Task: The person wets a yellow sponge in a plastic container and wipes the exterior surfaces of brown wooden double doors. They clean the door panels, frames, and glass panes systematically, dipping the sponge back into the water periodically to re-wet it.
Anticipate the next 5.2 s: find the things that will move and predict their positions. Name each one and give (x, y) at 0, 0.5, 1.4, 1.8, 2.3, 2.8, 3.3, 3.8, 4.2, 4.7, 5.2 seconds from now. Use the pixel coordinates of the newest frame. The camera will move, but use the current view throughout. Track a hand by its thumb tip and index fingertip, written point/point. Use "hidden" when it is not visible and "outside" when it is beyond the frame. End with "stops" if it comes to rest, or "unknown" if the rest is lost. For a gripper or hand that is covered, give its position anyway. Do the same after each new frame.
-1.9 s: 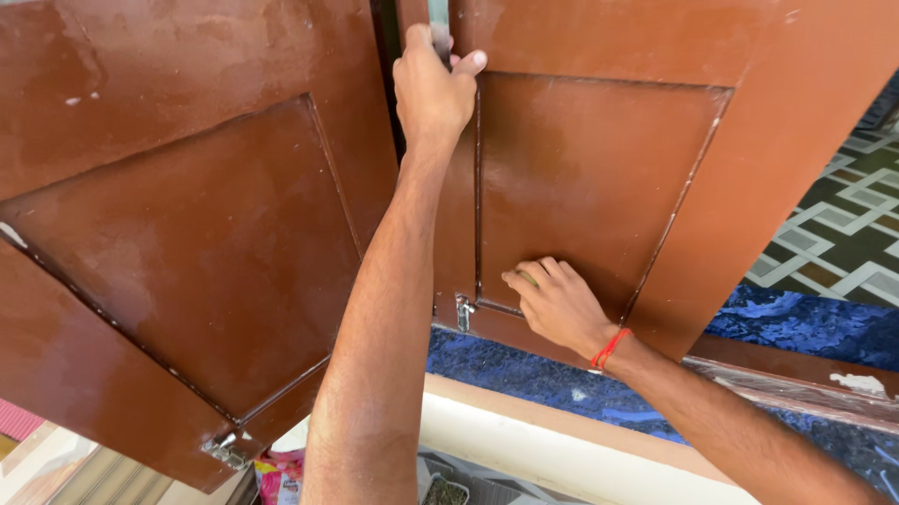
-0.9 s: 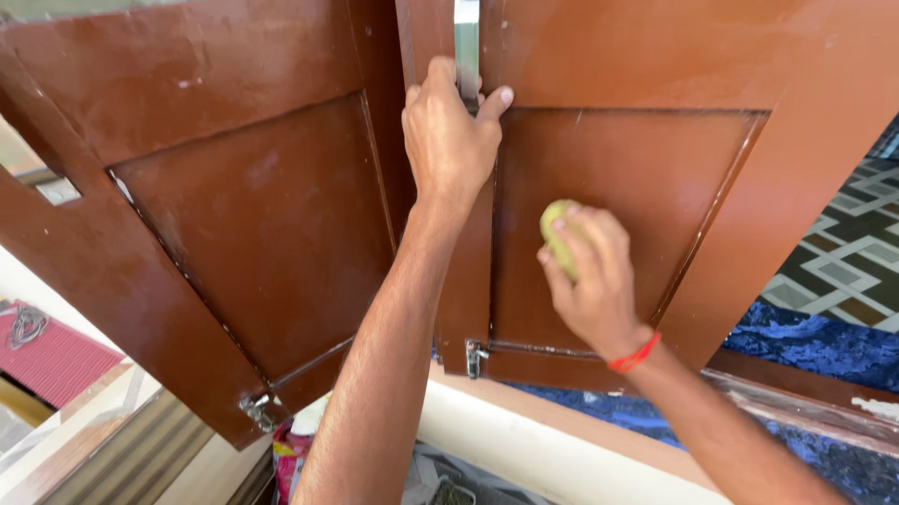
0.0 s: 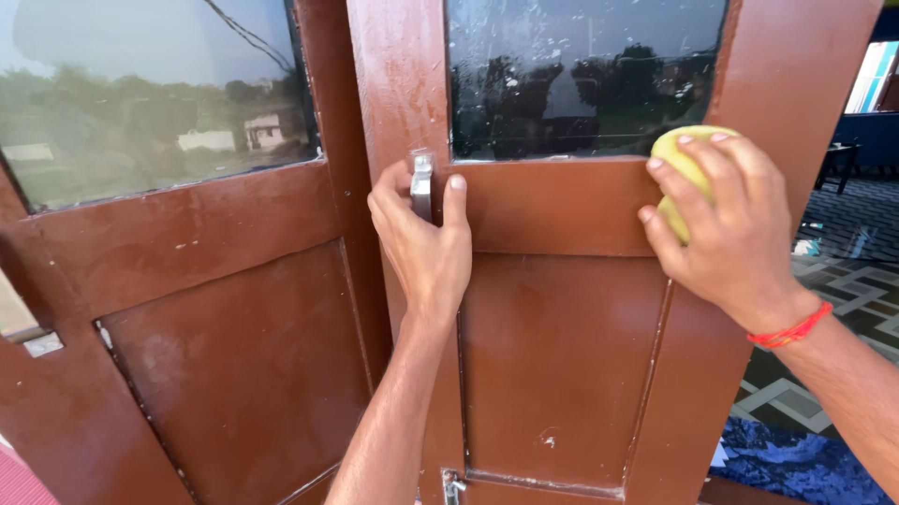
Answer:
yellow sponge: (688, 171) outside outside outside outside outside outside outside outside outside (791, 129)
brown wooden door leaf with glass pane: (569, 210) (543, 202) (542, 206) (544, 208) (554, 232) (534, 267) (535, 231) (611, 217) (610, 203) (607, 203) (621, 205)
left hand: (460, 187)/(411, 171) (444, 166)/(390, 152) (442, 170)/(396, 153) (448, 179)/(396, 158) (497, 160)/(412, 143) (854, 64)/outside (777, 52)/outside (795, 33)/outside (757, 46)/outside (754, 53)/outside (767, 74)/(703, 2)
right hand: (658, 201)/(666, 160) outside outside outside (744, 53)/outside outside outside outside outside outside (769, 134)/(791, 69)

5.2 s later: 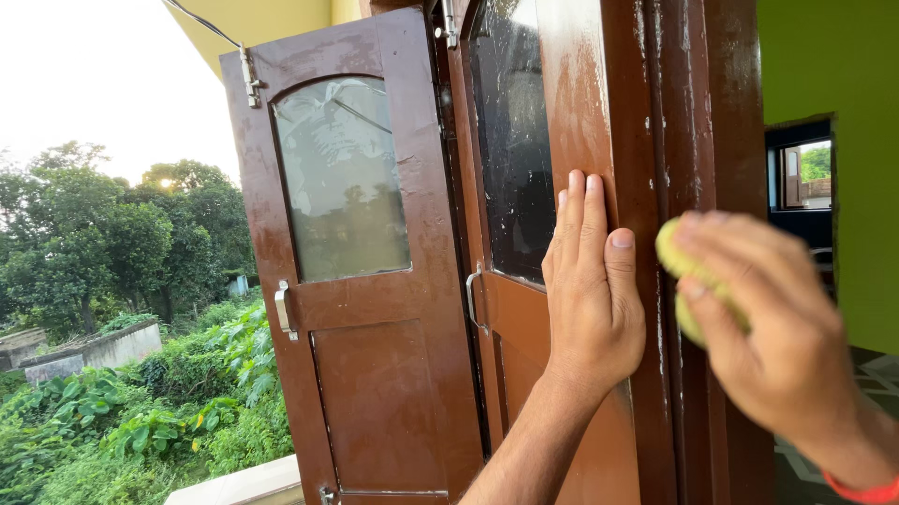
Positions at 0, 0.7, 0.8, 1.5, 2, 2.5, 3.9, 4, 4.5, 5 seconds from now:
yellow sponge: (692, 278) (652, 427) (663, 411) (639, 421) (661, 360) outside (665, 449) outside (758, 476) outside
brown wooden door leaf with glass pane: (527, 316) (525, 331) (524, 331) (516, 346) (525, 377) (526, 373) (538, 386) (536, 385) (551, 392) (551, 404)
left hand: (621, 236)/(590, 179) (593, 418)/(578, 359) (590, 423)/(576, 364) (591, 429)/(579, 355) (633, 419)/(591, 339) (648, 444)/(590, 354) (603, 491)/(592, 428) (606, 495)/(592, 431) outside/(602, 455) outside/(605, 487)
right hand: (674, 279)/(676, 226) (634, 445)/(633, 404) (657, 410)/(661, 373) (605, 439)/(621, 386) (636, 370)/(662, 327) (639, 503)/(657, 470) (630, 463)/(666, 412) outside/(667, 476) (738, 485)/(787, 443) outside

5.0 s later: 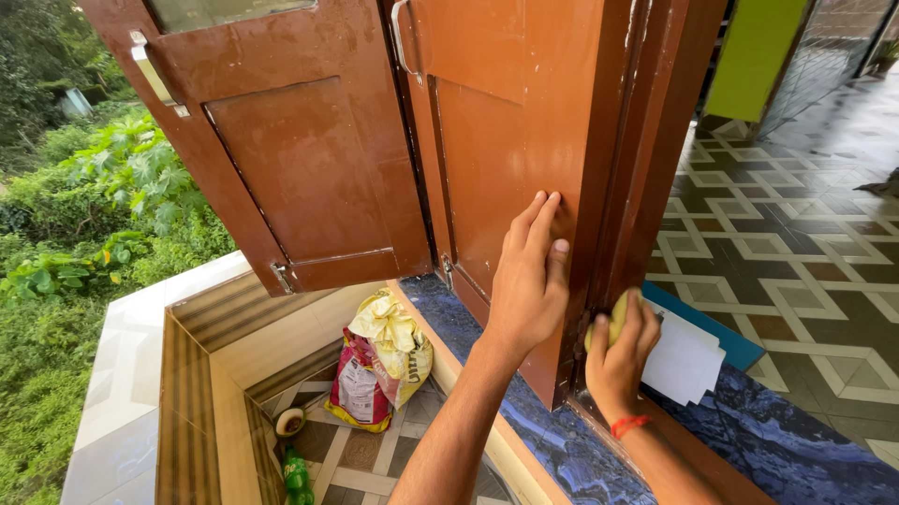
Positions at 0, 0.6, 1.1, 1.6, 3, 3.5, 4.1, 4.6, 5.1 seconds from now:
yellow sponge: (614, 321) (577, 370) (576, 357) (593, 339) (548, 316) (528, 257) (540, 330) (561, 352) (523, 304)
brown wooden door leaf with glass pane: (492, 140) (491, 152) (493, 154) (488, 159) (521, 150) (529, 159) (592, 191) (625, 247) (647, 248)
left hand: (559, 245)/(553, 194) (547, 277)/(544, 232) (538, 300)/(539, 262) (508, 329)/(502, 304) (498, 361)/(507, 349) (505, 358)/(513, 348) (507, 348)/(505, 325) (492, 333)/(514, 291) (507, 320)/(517, 279)
right hand: (604, 316)/(635, 287) (560, 378)/(568, 350) (555, 366)/(572, 338) (563, 348)/(594, 322) (547, 353)/(533, 313) (527, 301)/(522, 257) (537, 364)/(545, 332) (558, 374)/(563, 352) (515, 330)/(519, 316)

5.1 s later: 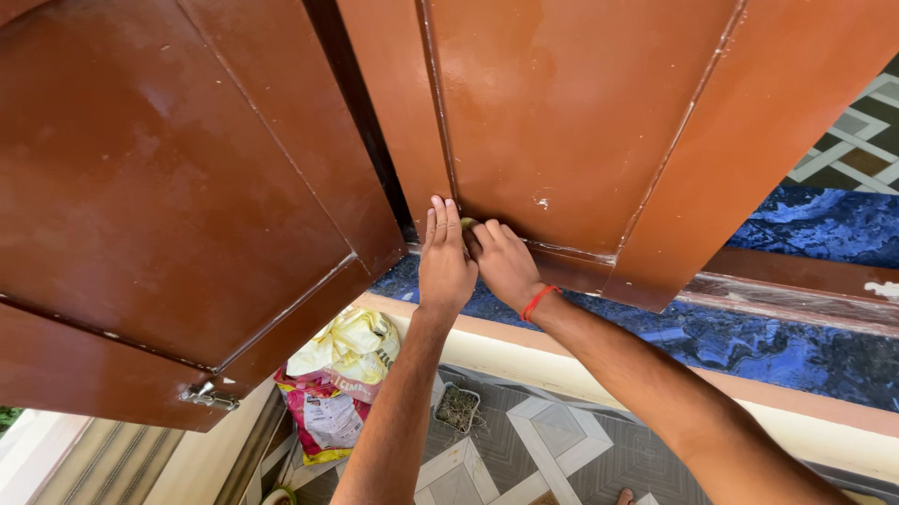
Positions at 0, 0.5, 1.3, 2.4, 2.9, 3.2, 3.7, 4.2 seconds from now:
yellow sponge: (468, 226) (518, 252) hidden (481, 280) (575, 284) (638, 201) (597, 244) (667, 82)
brown wooden door leaf with glass pane: (576, 98) (566, 83) (566, 85) (536, 100) (517, 91) (519, 77) (524, 66) (523, 61)
left hand: (458, 252)/(445, 203) (438, 260)/(434, 207) (445, 303)/(426, 249) (464, 338)/(447, 299) (525, 313)/(509, 284) (564, 305)/(550, 275) (579, 309)/(566, 272) (583, 309)/(575, 271)
right hand: (476, 257)/(470, 241) (537, 278)/(522, 247) (484, 290)/(464, 264) (502, 294)/(497, 282) (591, 305)/(576, 291) (636, 226)/(632, 209) (609, 270)/(597, 249) (652, 119)/(663, 85)

